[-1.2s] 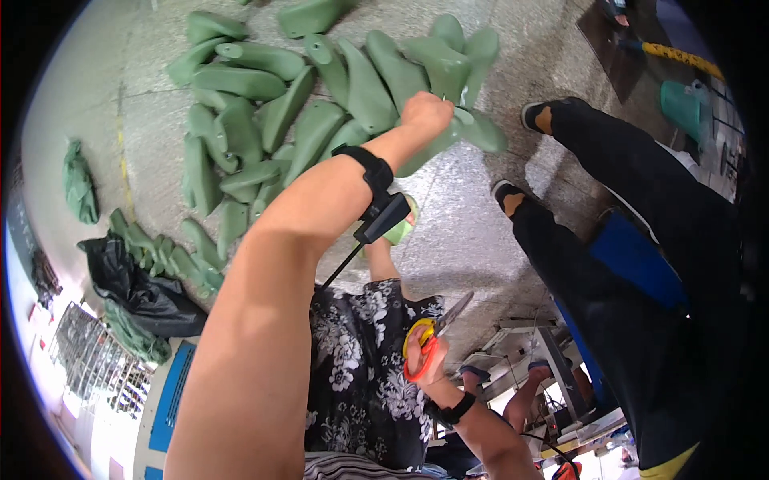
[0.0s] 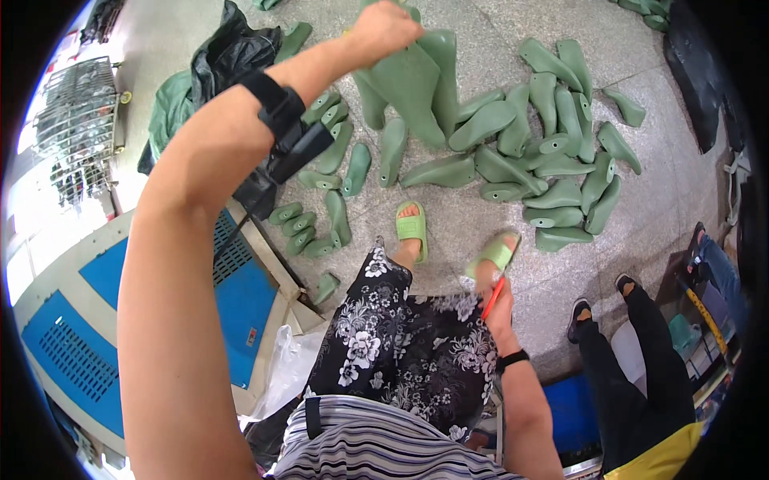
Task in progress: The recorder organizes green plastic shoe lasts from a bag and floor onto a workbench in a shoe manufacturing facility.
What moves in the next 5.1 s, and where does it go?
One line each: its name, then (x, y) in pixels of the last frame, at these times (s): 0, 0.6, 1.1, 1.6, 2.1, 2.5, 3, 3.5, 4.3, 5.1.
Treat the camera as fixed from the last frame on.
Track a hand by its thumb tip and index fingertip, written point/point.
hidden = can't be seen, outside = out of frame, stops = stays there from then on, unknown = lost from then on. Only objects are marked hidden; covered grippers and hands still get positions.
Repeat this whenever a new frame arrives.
scissors with red and yellow handles: (494, 298) (450, 124) (383, 93) (376, 78) (440, 188) (438, 171) (441, 170) (428, 136) (411, 162) (441, 141)
bunch of green shoe lasts: (411, 74) (385, 76) (352, 86) (346, 94) (352, 93) (363, 92) (363, 92) (362, 116) (394, 106) (353, 111)
white string: hidden hidden (356, 66) (358, 72) (350, 69) (354, 66) (328, 85) (321, 94) (360, 115) (318, 111)
left hand: (407, 41)/(404, 36) (365, 69)/(362, 69) (352, 85)/(349, 87) (351, 93)/(348, 95) (375, 131)/(372, 118) (352, 68)/(346, 65) (333, 81)/(334, 90) (294, 41)/(300, 43) (377, 130)/(377, 128) (341, 70)/(341, 80)
right hand: (490, 286)/(493, 288) (450, 109)/(441, 130) (367, 89)/(384, 105) (362, 73)/(378, 83) (429, 193)/(437, 212) (430, 178)/(436, 197) (431, 174)/(439, 193) (413, 147)/(422, 152) (396, 171)/(400, 179) (422, 141)/(426, 143)

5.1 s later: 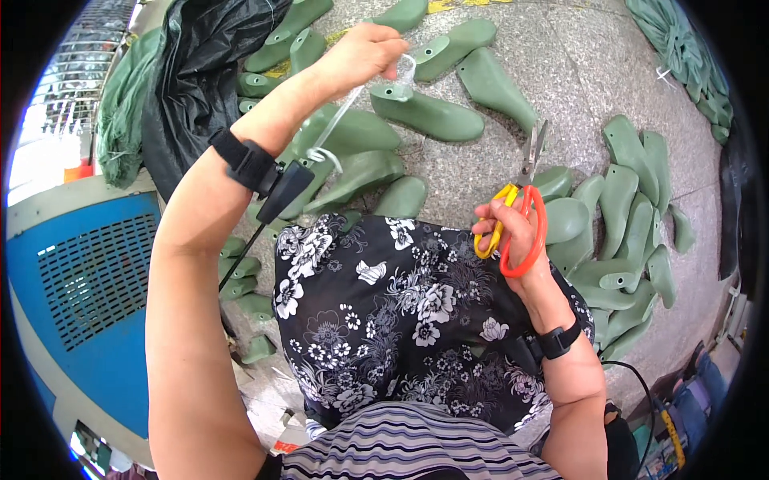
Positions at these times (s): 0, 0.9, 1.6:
scissors with red and yellow handles: (519, 210) (494, 204) (501, 209)
white string: (351, 98) (356, 91) (248, 96)
left hand: (408, 52)/(401, 67) (344, 130)/(337, 131) (210, 117)/(207, 125)
right hand: (496, 201)/(493, 204) (476, 198)/(472, 206) (480, 207)/(477, 212)

